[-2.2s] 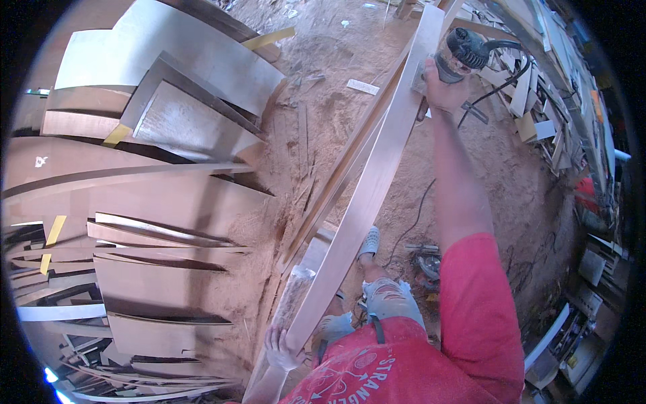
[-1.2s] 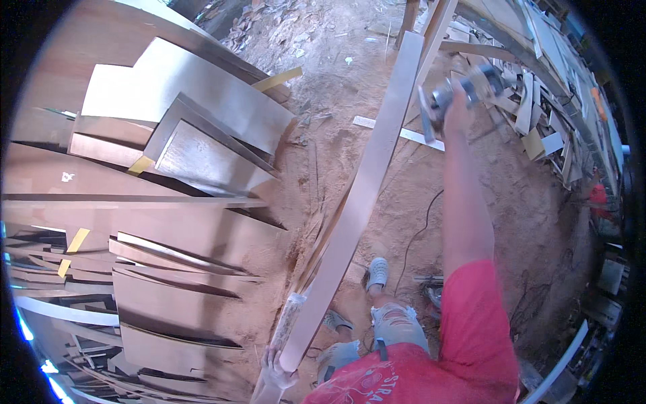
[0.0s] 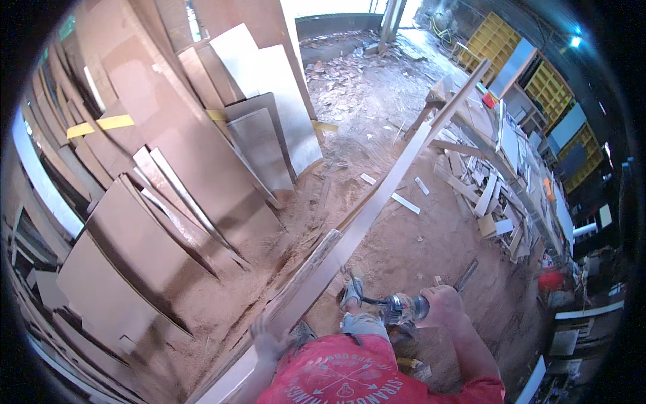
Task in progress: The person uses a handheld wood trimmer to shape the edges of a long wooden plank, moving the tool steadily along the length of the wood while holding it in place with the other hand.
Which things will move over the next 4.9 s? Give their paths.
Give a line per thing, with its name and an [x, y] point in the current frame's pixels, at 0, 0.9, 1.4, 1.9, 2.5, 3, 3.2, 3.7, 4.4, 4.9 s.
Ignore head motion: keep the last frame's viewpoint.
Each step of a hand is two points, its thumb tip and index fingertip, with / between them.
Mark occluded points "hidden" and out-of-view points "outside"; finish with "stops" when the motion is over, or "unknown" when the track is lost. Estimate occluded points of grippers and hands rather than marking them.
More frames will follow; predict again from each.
handheld electric wood trimmer: [414, 307] [395, 297] [405, 299] [447, 256] [468, 215] [440, 180] [425, 169] [411, 162] [392, 156] [389, 158]
long pale wooden plank: [321, 279] [243, 366] [277, 317] [331, 256] [303, 272] [307, 277] [306, 288] [304, 292] [324, 268] [329, 261]
left hand: [287, 334]/[266, 320] [198, 391]/outside [240, 331]/[219, 334] [378, 254]/[370, 220] [337, 247]/[324, 232] [316, 270]/[293, 279] [320, 247]/[305, 276] [312, 259]/[304, 286] stops
right hand: [416, 321]/[423, 300] [396, 317]/[398, 294] [410, 317]/[418, 289] [448, 266]/[449, 247] [472, 225]/[471, 206] [448, 186]/[441, 170] [434, 172]/[424, 159] [410, 163]/[395, 156] [393, 168]/[380, 169] [393, 169]/[377, 173]

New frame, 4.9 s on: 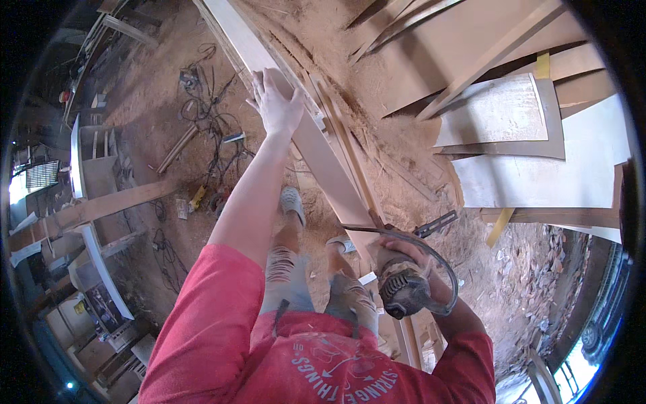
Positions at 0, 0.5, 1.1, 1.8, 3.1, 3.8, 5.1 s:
handheld electric wood trimmer: [402, 283] [398, 267] [384, 224] [367, 186] [340, 125] [319, 100] [301, 74]
long pale wooden plank: [301, 126] [306, 128] [312, 131] [314, 126] [295, 97] [288, 88] [273, 77]
right hand: [381, 281]/[385, 246] [372, 259]/[381, 227] [361, 205]/[362, 189] [359, 171]/[346, 158] [313, 143]/[313, 118] [295, 120]/[291, 99] [277, 96]/[275, 70]

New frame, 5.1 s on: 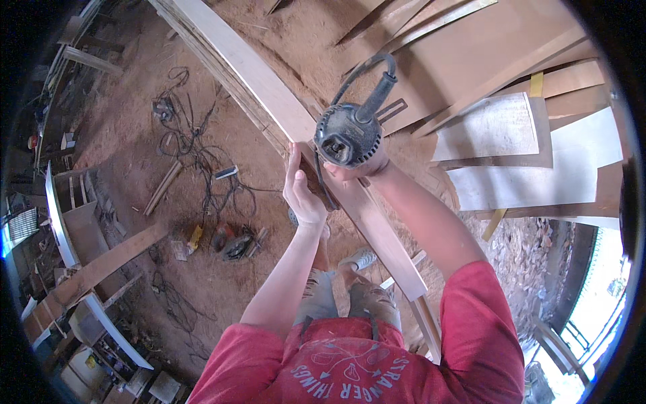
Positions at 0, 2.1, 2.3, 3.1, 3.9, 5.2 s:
handheld electric wood trimmer: [348, 136] [346, 142] [360, 140] [347, 139] [330, 111] [267, 48]
long pale wooden plank: [299, 126] [254, 78] [274, 72] [272, 96] [272, 98] [276, 111]
left hand: [298, 173]/[296, 147] [256, 55]/[211, 61] [272, 50]/[225, 53] [258, 59]/[213, 63] [229, 57]/[212, 60] [228, 68]/[215, 61]
right hand: [321, 160]/[318, 131] [320, 127]/[316, 114] [344, 117]/[328, 129] [307, 159]/[315, 113] [290, 129]/[298, 95] [241, 74]/[248, 45]

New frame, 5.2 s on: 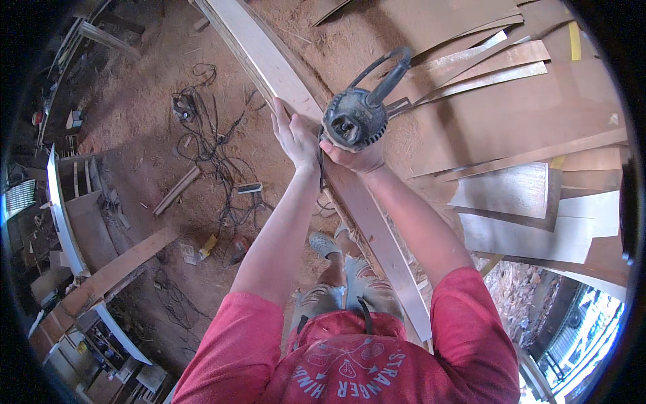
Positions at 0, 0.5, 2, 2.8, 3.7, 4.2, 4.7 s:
handheld electric wood trimmer: [354, 121] [332, 111] [326, 92] [307, 68] [285, 37] [278, 17] outside
long pale wooden plank: [341, 177] [338, 160] [269, 67] [259, 43] [238, 13] [228, 4] outside
left hand: [294, 116]/[276, 99] [294, 124]/[279, 107] [233, 23]/[219, 19] [234, 25]/[220, 21] [232, 24]/[219, 21] [234, 26]/[224, 18] [232, 21]/[223, 20]
right hand: [322, 145]/[331, 108] [306, 127]/[324, 92] [314, 75]/[305, 77] [308, 55]/[289, 52] [263, 38]/[269, 33] [245, 38]/[259, 11] [235, 13]/outside

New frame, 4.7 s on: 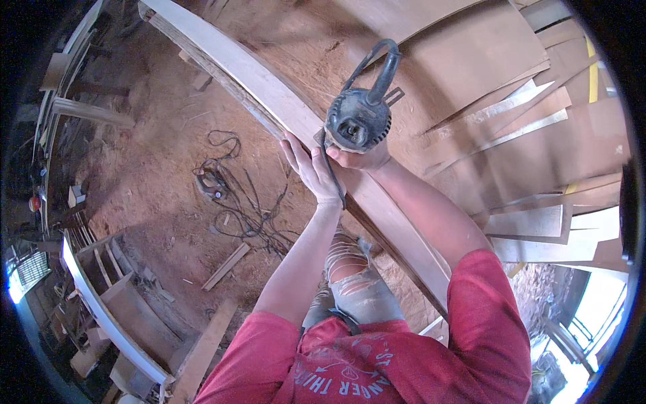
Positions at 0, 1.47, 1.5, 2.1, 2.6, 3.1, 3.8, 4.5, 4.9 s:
handheld electric wood trimmer: [358, 121] [299, 72] [298, 71] [259, 42] [256, 43] [291, 70] [247, 35] [237, 29] [222, 20]
long pale wooden plank: [316, 133] [290, 113] [290, 112] [271, 98] [239, 73] [218, 49] [203, 39] [202, 43] [196, 37]
left hand: [315, 149]/[286, 134] [326, 157]/[292, 148] [326, 157]/[293, 148] [327, 164]/[297, 151] [206, 79]/[188, 73] [192, 36]/[182, 35] stops
right hand: [328, 150]/[327, 118] [267, 102]/[275, 62] [266, 101]/[274, 61] [237, 71]/[247, 37] [259, 60]/[245, 45] [263, 63]/[267, 67] [249, 27]/[230, 39] [210, 53]/[217, 32] [197, 44]/[207, 21]

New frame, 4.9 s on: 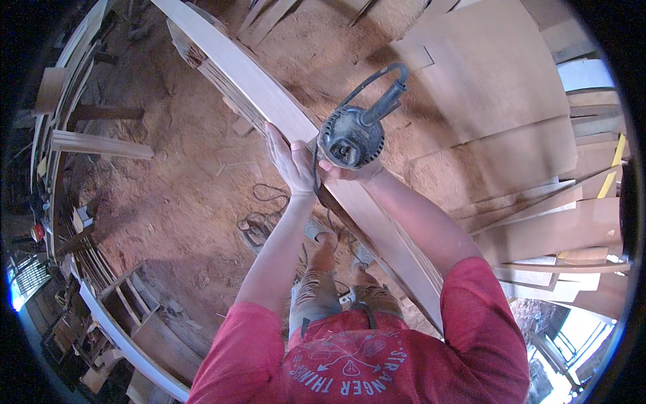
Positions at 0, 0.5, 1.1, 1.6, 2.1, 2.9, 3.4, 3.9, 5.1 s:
handheld electric wood trimmer: [351, 139] [335, 118] [305, 85] [286, 64] [266, 53] [233, 24] [244, 29] [261, 42] [238, 27]
long pale wooden plank: [345, 192] [331, 171] [296, 135] [284, 116] [266, 99] [241, 74] [242, 70] [222, 56] [202, 37]
left hand: [295, 143]/[267, 124] [303, 142]/[271, 128] [296, 149]/[272, 130] [305, 149]/[279, 134] [308, 155]/[281, 139] [322, 173]/[290, 154] [190, 109]/[177, 95] [194, 32]/[183, 28] [199, 40]/[183, 34]
right hand: [317, 168]/[324, 126] [302, 145]/[304, 107] [280, 110]/[281, 83] [262, 91]/[270, 57] [237, 78]/[248, 49] [211, 51]/[225, 20] [223, 50]/[230, 31] [240, 64]/[232, 57] [207, 45]/[212, 34]

